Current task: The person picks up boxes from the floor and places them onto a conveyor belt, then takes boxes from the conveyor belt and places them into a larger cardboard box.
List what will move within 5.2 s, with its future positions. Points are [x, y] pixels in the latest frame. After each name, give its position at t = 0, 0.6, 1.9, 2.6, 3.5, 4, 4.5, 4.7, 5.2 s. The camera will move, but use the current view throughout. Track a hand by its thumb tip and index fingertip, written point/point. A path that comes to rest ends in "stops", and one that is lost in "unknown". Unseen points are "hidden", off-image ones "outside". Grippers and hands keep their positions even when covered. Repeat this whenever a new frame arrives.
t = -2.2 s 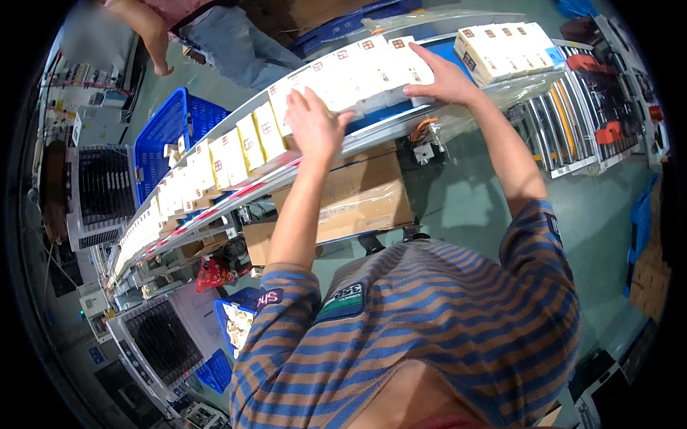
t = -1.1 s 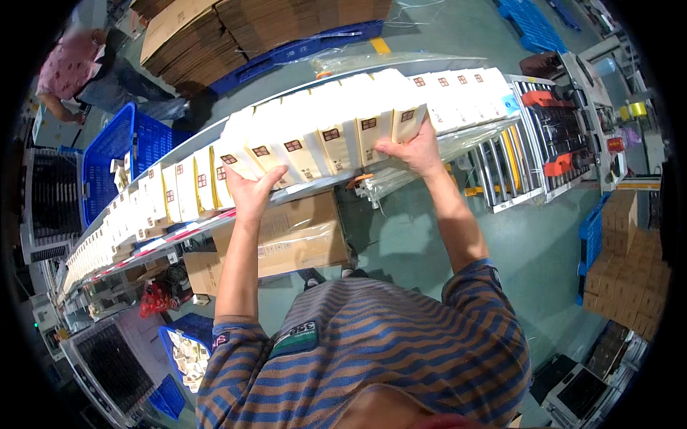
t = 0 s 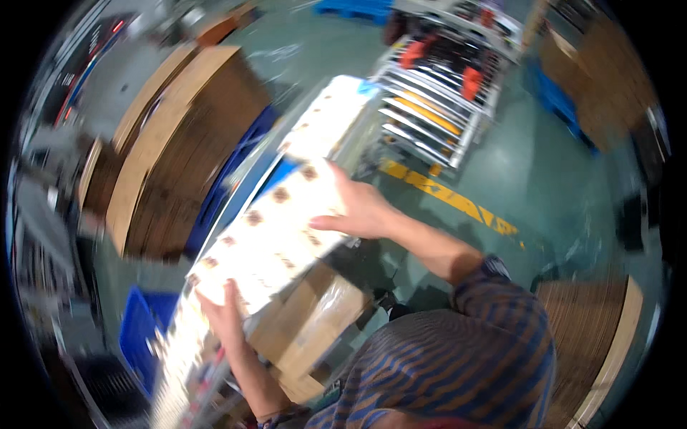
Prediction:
row of white and gold tissue packs: [274, 234] outside hidden hidden hidden hidden hidden hidden hidden
left hand: [224, 282]/[195, 274] outside [216, 308]/[190, 320] [253, 362]/[232, 365] outside outside outside unknown
right hand: [314, 224]/[328, 163] outside [234, 291]/[218, 268] [220, 269]/[210, 239] outside [333, 427]/[320, 420] outside outside [225, 366]/[213, 354]

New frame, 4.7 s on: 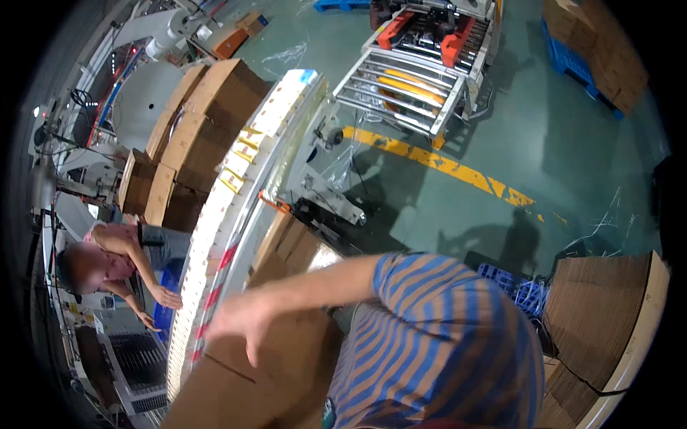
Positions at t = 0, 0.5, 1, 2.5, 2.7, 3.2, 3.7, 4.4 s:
large brown cardboard box: [266, 378] [228, 324] [231, 326] [283, 293] [257, 330] [263, 315] [270, 317] [270, 317]
left hand: outside [211, 327]/[189, 320] [210, 328]/[197, 321] [279, 326]/[281, 318] [262, 356]/[257, 342] [262, 340]/[235, 329] [202, 313]/[189, 309] [217, 299]/[189, 300]
right hand: [253, 358]/[210, 336] [221, 261]/[211, 246] [217, 263]/[240, 223] [309, 218]/[313, 225] [328, 258]/[326, 267] [287, 281]/[282, 266] [222, 260]/[209, 241] [221, 278]/[208, 249]

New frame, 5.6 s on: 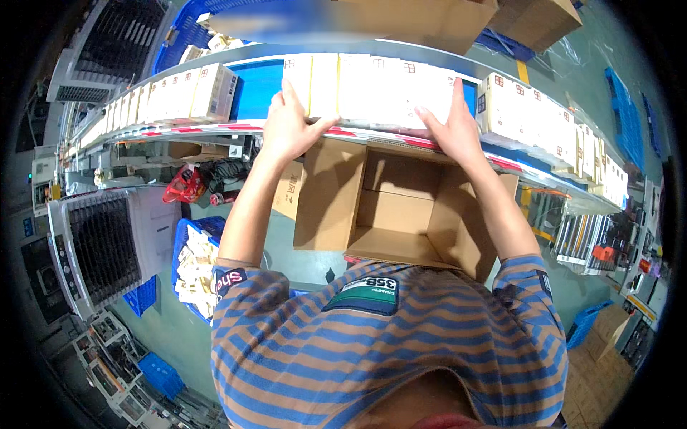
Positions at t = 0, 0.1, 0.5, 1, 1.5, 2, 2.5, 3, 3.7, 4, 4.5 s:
row of white and gold tissue packs: [370, 91] [373, 86] [406, 84] [388, 242] [395, 249] [384, 252] [376, 244] [362, 250] [346, 257] [346, 257] hidden
single white and gold tissue pack: hidden hidden hidden hidden [423, 250] [419, 107] [429, 136] [429, 136] [429, 136] hidden hidden
left hand: [328, 111]/[287, 84] [336, 105]/[295, 70] [329, 109]/[292, 64] [378, 226]/[361, 219] [379, 253]/[382, 235] [367, 251]/[370, 234] [333, 233]/[336, 224] [325, 244]/[328, 233] [257, 237]/[247, 208] [184, 329]/[170, 320] [190, 358]/[187, 355]
right hand: [417, 110]/[459, 81] [416, 103]/[462, 76] [458, 122]/[518, 86] [421, 222]/[425, 200] [421, 238]/[424, 210] [447, 110]/[464, 53] [619, 265]/[638, 245] [336, 247]/[344, 230] [356, 354]/[364, 309] unknown

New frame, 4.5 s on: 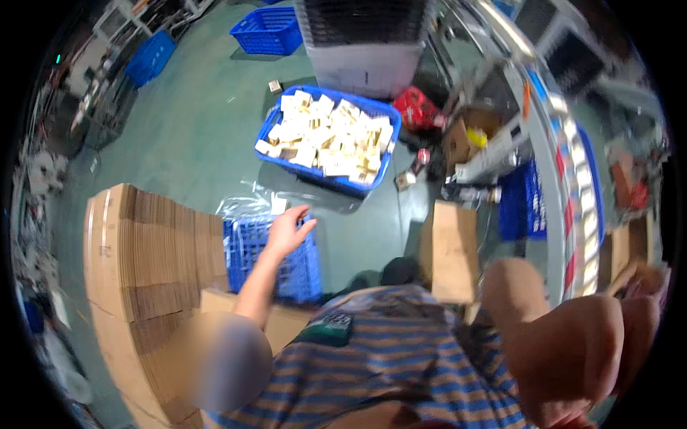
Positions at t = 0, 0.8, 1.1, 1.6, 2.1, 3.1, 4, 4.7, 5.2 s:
left hand: [312, 219]/[304, 204] [183, 201]/[182, 208] [173, 115]/[170, 117] [179, 59]/[175, 62] [236, 26]/[234, 28] outside outside outside outside

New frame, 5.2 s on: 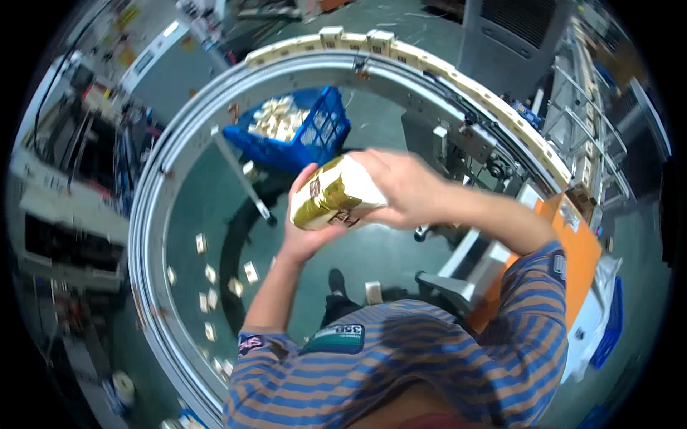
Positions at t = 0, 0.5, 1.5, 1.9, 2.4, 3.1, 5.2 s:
crumpled gold and white tissue packs: [335, 193] [304, 96] [300, 136] [293, 166] [311, 184] [244, 315] hidden
single white and gold tissue pack: hidden hidden hidden [420, 70] [373, 35] hidden hidden
left hand: [325, 222]/[295, 179] [300, 103]/[287, 93] [297, 130]/[294, 132] [290, 165]/[273, 170] [309, 187]/[291, 189] [249, 325]/[249, 330] outside
right hand: [365, 193]/[359, 132] [418, 72]/[428, 56] [378, 31]/[370, 21] [378, 53]/[387, 33] [379, 42]/[379, 34] [240, 316]/[227, 321] unknown

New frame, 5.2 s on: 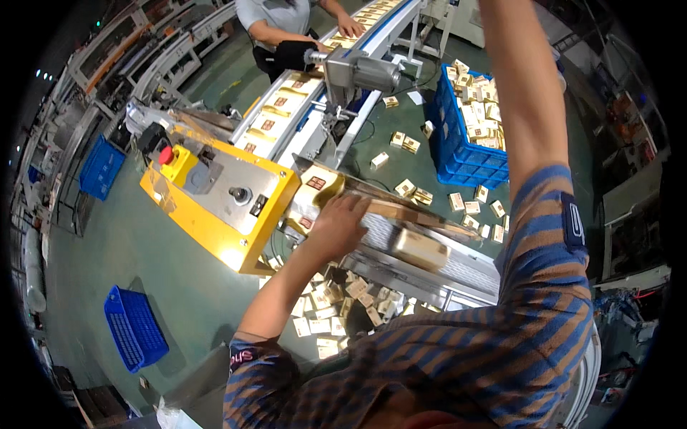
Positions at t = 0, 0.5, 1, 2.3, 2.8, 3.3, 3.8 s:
crumpled gold and white tissue packs: hidden [495, 40] [606, 205] hidden hidden hidden hidden
single white and gold tissue pack: [316, 195] [365, 215] [507, 287] hidden hidden hidden hidden
single white and gold tissue pack: hidden hidden hidden [338, 214] [351, 218] [492, 277] [492, 277]
left hand: [364, 232]/[366, 202] [355, 227]/[346, 193] [481, 294]/[504, 269] [318, 233]/[306, 216] [331, 223]/[325, 222] [336, 242]/[318, 213] [369, 237]/[353, 212]

